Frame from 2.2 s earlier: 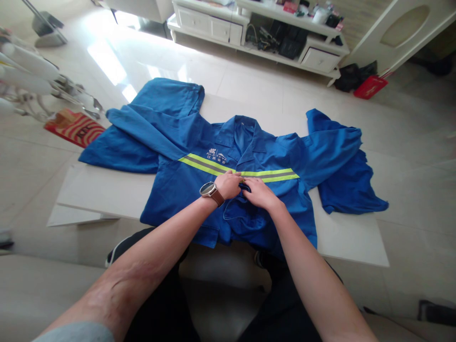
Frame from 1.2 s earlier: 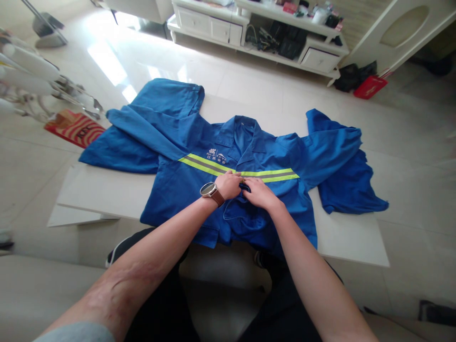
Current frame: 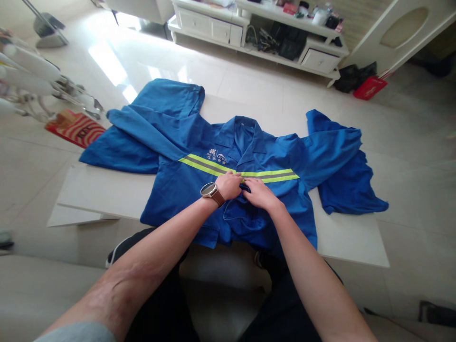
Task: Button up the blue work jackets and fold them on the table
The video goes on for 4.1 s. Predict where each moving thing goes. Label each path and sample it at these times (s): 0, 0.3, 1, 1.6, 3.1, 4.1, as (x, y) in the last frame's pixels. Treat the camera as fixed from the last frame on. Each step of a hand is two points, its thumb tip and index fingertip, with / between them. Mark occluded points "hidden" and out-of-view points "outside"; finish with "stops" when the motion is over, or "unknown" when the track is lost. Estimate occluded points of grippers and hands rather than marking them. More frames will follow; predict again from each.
blue work jacket with reflective stripe: (239, 182) (239, 182) (239, 182) (239, 183) (248, 203) (235, 232)
left hand: (239, 188)/(243, 184) (239, 188)/(243, 184) (239, 188)/(243, 184) (238, 189)/(245, 182) (229, 265)/(229, 238) (71, 250)/(63, 235)
right hand: (243, 191)/(240, 184) (243, 191)/(240, 184) (243, 191)/(240, 184) (255, 196)/(250, 189) (344, 277)/(342, 272) (332, 278)/(332, 276)

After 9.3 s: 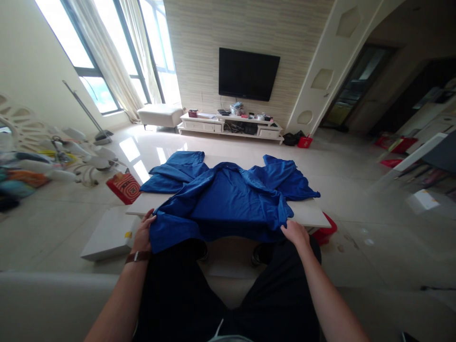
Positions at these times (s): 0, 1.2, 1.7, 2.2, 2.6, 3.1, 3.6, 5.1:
left hand: (158, 219)/(155, 208) (158, 218)/(154, 208) (158, 218)/(154, 208) (157, 218)/(154, 208) (158, 219)/(154, 209) (159, 217)/(156, 209) (224, 248)/(235, 237) (226, 265)/(227, 263)
right hand: (283, 225)/(286, 228) (283, 225)/(286, 228) (282, 225)/(286, 228) (283, 225)/(286, 228) (282, 225)/(286, 228) (282, 225)/(285, 228) (260, 247)/(256, 241) (262, 240)/(265, 233)

